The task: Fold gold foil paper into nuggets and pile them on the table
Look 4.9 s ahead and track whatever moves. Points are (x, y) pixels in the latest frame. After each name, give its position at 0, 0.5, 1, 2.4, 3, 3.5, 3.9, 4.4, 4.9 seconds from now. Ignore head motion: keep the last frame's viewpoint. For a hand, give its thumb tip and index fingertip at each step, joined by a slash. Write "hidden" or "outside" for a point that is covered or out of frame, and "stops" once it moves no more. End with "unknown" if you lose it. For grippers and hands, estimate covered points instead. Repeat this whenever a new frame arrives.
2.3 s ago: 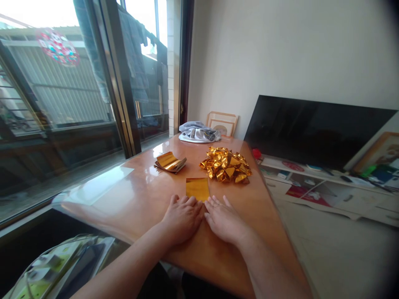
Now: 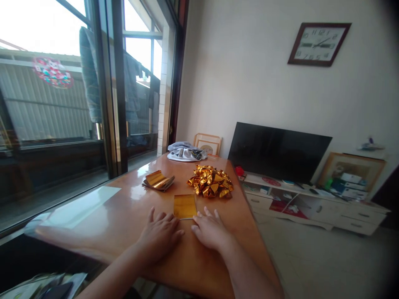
gold foil sheet with white back: (185, 207) (185, 206) (186, 208) (183, 201) (189, 204) (189, 214) stops
left hand: (183, 231)/(181, 226) (182, 228)/(179, 228) (181, 229)/(183, 224) (187, 209)/(184, 213) (178, 211)/(179, 213) (183, 224)/(184, 225) (184, 226)/(185, 228) (178, 221)/(178, 224) (177, 220)/(178, 220)
right hand: (193, 227)/(192, 220) (197, 224)/(195, 221) (201, 212)/(201, 217) (190, 213)/(192, 214) (200, 206)/(197, 203) (198, 214)/(197, 210) (197, 226)/(196, 229) (196, 221)/(196, 226) (196, 221)/(198, 223)

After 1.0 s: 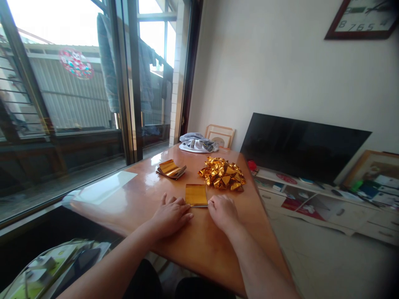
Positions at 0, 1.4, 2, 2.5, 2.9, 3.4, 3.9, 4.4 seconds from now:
left hand: (191, 215)/(193, 211) (198, 197)/(194, 201) (189, 198)/(190, 201) (193, 211)/(194, 212) (195, 213)/(195, 215) (188, 207)/(189, 210) (188, 207)/(188, 207) (188, 207)/(192, 205)
right hand: (211, 202)/(211, 206) (200, 201)/(202, 203) (210, 196)/(207, 193) (208, 203)/(207, 199) (206, 214)/(205, 216) (206, 209)/(206, 214) stops

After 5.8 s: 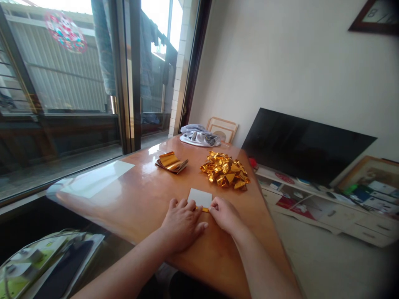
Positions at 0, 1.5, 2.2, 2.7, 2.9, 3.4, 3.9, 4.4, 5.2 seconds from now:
gold foil sheet with white back: (200, 199) (201, 200) (200, 200) (200, 199) (201, 199) (200, 196) (205, 197) (209, 198) (199, 212)
left hand: (208, 224)/(204, 213) (208, 229)/(206, 213) (202, 222)/(200, 208) (201, 222)/(199, 211) (200, 221)/(199, 212) (200, 220)/(201, 210) (199, 206)/(198, 191) (197, 208)/(202, 205) (187, 207)/(191, 212)
right hand: (211, 208)/(212, 210) (213, 221)/(206, 212) (215, 216)/(208, 213) (216, 208)/(213, 215) (218, 195)/(214, 192) (209, 191)/(210, 184) (211, 198)/(210, 196) (208, 203)/(204, 199) (215, 206)/(208, 201)

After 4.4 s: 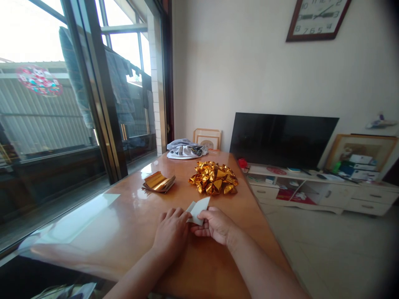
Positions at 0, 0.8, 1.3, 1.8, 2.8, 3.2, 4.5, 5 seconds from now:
gold foil sheet with white back: (198, 211) (192, 229) (192, 230) (191, 232) (190, 231) (191, 227) (190, 218) (189, 219)
left hand: (187, 225)/(192, 221) (177, 227)/(183, 231) (180, 221)/(187, 216) (182, 224)/(187, 225) (185, 232)/(189, 224) (188, 241)/(189, 225) (180, 220)/(189, 215) (181, 221)/(188, 218)
right hand: (197, 217)/(194, 214) (207, 218)/(199, 214) (206, 219)/(202, 215) (205, 222)/(201, 224) (203, 238)/(202, 236) (203, 232)/(203, 232) (197, 222)/(195, 221) (187, 245)/(191, 232)

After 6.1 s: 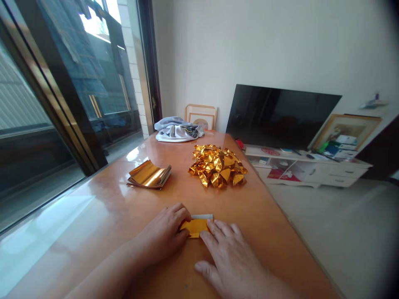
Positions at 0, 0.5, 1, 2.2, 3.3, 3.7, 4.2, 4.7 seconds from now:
left hand: (186, 231)/(190, 227) (184, 230)/(190, 225) (182, 214)/(184, 223) (186, 245)/(181, 247) (183, 225)/(185, 225) (183, 226)/(186, 224) (180, 230)/(185, 223) (181, 230)/(186, 222)
right hand: (198, 266)/(201, 237) (206, 239)/(201, 216) (214, 242)/(202, 232) (210, 242)/(212, 247) (192, 256)/(195, 231) (192, 261)/(197, 231) (194, 260)/(197, 232) (197, 261)/(196, 233)

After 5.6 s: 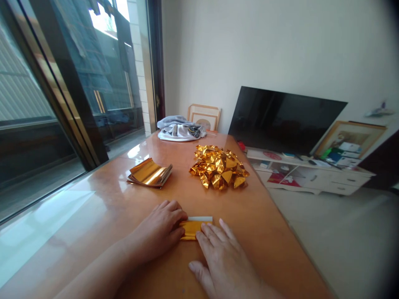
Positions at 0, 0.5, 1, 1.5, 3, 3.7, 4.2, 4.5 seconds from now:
left hand: (184, 228)/(188, 225) (181, 225)/(187, 229) (189, 230)/(189, 237) (190, 239)/(188, 234) (178, 239)/(189, 232) (179, 238)/(189, 231) (182, 236)/(190, 229) (184, 233)/(191, 231)
right hand: (190, 265)/(196, 234) (193, 265)/(196, 235) (193, 282)/(198, 235) (192, 293)/(200, 237) (207, 260)/(194, 244) (206, 256)/(195, 239) (201, 258)/(185, 240) (202, 255)/(195, 236)

